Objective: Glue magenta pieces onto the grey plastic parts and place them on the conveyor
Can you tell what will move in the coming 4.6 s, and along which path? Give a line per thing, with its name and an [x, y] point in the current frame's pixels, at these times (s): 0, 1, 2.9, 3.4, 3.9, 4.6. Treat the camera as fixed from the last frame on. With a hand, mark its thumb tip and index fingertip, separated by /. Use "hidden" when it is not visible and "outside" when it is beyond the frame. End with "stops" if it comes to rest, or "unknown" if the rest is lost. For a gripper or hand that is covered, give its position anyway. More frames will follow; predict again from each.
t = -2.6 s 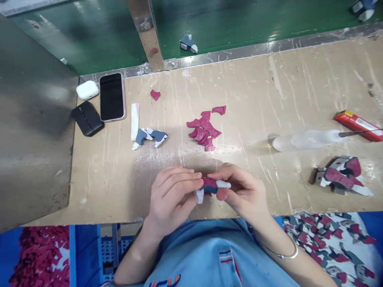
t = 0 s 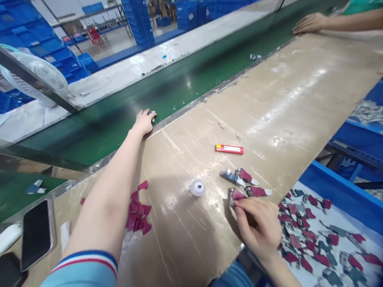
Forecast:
grey and white plastic part: [153, 118] outside [143, 271] [144, 272] [145, 271] [138, 284]
clear glue bottle with needle tip: [197, 188] [190, 199] hidden [193, 263] [190, 232] [188, 198]
left hand: [157, 120]/[156, 114] outside/[128, 259] [152, 282]/[140, 240] [152, 282]/[142, 240] [153, 282]/[143, 240] [153, 284]/[144, 243]
right hand: [240, 205]/[237, 206] [191, 192]/[183, 204] unknown

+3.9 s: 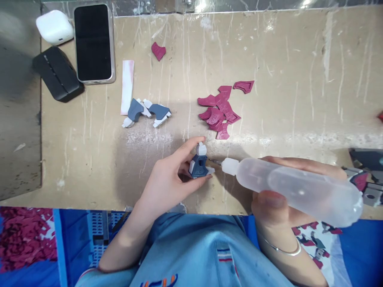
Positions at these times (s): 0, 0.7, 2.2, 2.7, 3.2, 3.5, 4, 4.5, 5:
grey and white plastic part: [199, 163] [197, 168] [195, 165] [197, 165] [197, 165] [193, 162] [195, 163] [220, 165] [215, 167]
clear glue bottle with needle tip: [332, 173] [354, 134] stops
magenta plastic piece: [244, 86] [244, 86] [200, 165] [198, 169] [195, 165] [189, 162] [192, 165] [215, 175] [218, 176]
left hand: [208, 176]/[206, 139] [206, 177]/[201, 143] [201, 177]/[202, 143] [208, 182]/[203, 137] [205, 172]/[200, 134] [200, 168]/[195, 131] [203, 170]/[197, 135] [209, 175]/[209, 156] [215, 174]/[211, 155]

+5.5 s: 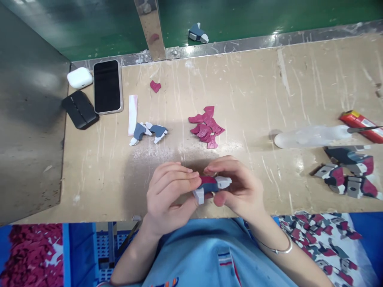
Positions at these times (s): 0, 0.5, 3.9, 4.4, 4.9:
clear glue bottle with needle tip: [311, 137] [311, 137] [311, 137] [311, 137] [291, 159]
left hand: [202, 185]/[205, 186] [216, 190]/[207, 187] unknown
right hand: [213, 201]/[205, 177] [222, 191]/[208, 184] [251, 204]/[247, 194] [289, 139]/[287, 128] [319, 146]/[282, 152]

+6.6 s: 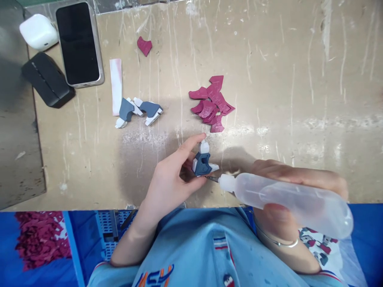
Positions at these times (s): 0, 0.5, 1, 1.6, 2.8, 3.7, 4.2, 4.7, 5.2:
grey and white plastic part: [203, 163] [203, 163] [203, 163] [202, 163] [199, 165] [196, 162] [194, 163] [195, 162] [211, 176]
clear glue bottle with needle tip: [288, 203] [309, 210] [299, 191] [315, 190] [343, 135] stops
magenta plastic piece: [217, 125] [217, 125] [217, 125] [217, 125] [212, 120] [198, 164] [192, 168] [191, 164] [199, 170]
left hand: [201, 175]/[207, 137] [206, 172]/[206, 137] [205, 173]/[208, 139] [205, 173]/[206, 139] [204, 172]/[203, 141] [204, 175]/[202, 137] [204, 181]/[200, 133] [202, 174]/[196, 128] [202, 179]/[203, 153]
right hand: [263, 195]/[268, 182] [279, 204]/[285, 185] [272, 198]/[272, 164] [309, 194]/[300, 169] [215, 130]/[212, 134] [217, 191]/[193, 189] [213, 182]/[184, 188] [205, 171]/[198, 169] [209, 180]/[207, 172]

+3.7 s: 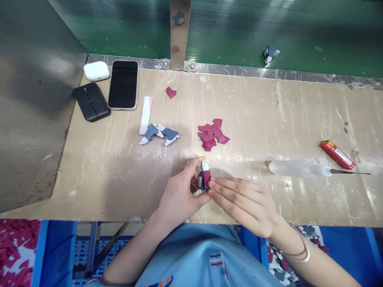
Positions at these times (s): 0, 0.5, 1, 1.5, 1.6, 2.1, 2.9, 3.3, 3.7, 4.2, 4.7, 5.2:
grey and white plastic part: [203, 179] [205, 178] [205, 177] [218, 188] [221, 187] [223, 183] [232, 212] [235, 217] [236, 216] [221, 226] [182, 253] [219, 252]
magenta plastic piece: [207, 179] [204, 182] [204, 178] [211, 183] [213, 184] [222, 189] [234, 205] [235, 208] [240, 207] [215, 222] [166, 259] [216, 257]
left hand: [208, 191]/[207, 159] [212, 194]/[208, 156] [214, 185]/[205, 152] [211, 192]/[216, 170] [217, 194]/[215, 175] [232, 213]/[219, 170] [242, 226]/[223, 212] [239, 231]/[225, 204] [237, 227]/[217, 212] [224, 262]/[197, 190] unknown
right hand: [221, 204]/[202, 200] [219, 194]/[201, 195] [212, 186]/[209, 183] [217, 192]/[217, 184] [220, 190]/[220, 183] [228, 185]/[223, 182] [235, 216]/[226, 206] [237, 228]/[234, 209] [237, 231]/[232, 208] [226, 247]/[211, 220] [183, 270]/[177, 257] [212, 286]/[214, 243]

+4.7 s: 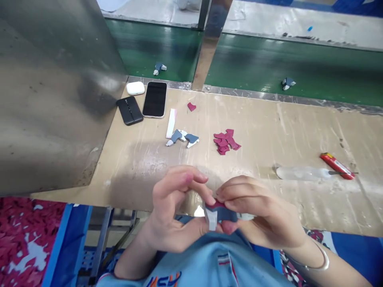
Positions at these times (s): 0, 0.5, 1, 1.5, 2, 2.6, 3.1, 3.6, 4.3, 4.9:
grey and white plastic part: [220, 214] [248, 212] [249, 205] [254, 187] [320, 195] [337, 187] stops
grey and white plastic part: [288, 83] [288, 83] [288, 83] [288, 83] [245, 71] [260, 126] [226, 181] [222, 180] stops
clear glue bottle with needle tip: [302, 173] [302, 173] [302, 173] [302, 173] [302, 173] [302, 173] [287, 185] [279, 196] [275, 200] [274, 206]
magenta plastic piece: [217, 205] [252, 201] [254, 193] [266, 183] [333, 192] [350, 186] [350, 186] hidden hidden hidden
left hand: [220, 220]/[193, 176] [240, 218]/[224, 182] [236, 206]/[258, 166] [226, 164]/[256, 135] [242, 88]/[243, 77] [241, 134]/[235, 121] [223, 199]/[222, 171] [220, 190]/[222, 166] [223, 190]/[222, 167] [217, 192]/[222, 168]
right hand: [223, 224]/[218, 214] [246, 233]/[245, 204] [252, 217]/[251, 206] [265, 191]/[264, 195] [328, 204]/[332, 198] [378, 187]/[301, 166] [277, 182]/[265, 175] [255, 193]/[253, 179] [251, 193]/[250, 178] [251, 203]/[245, 182]

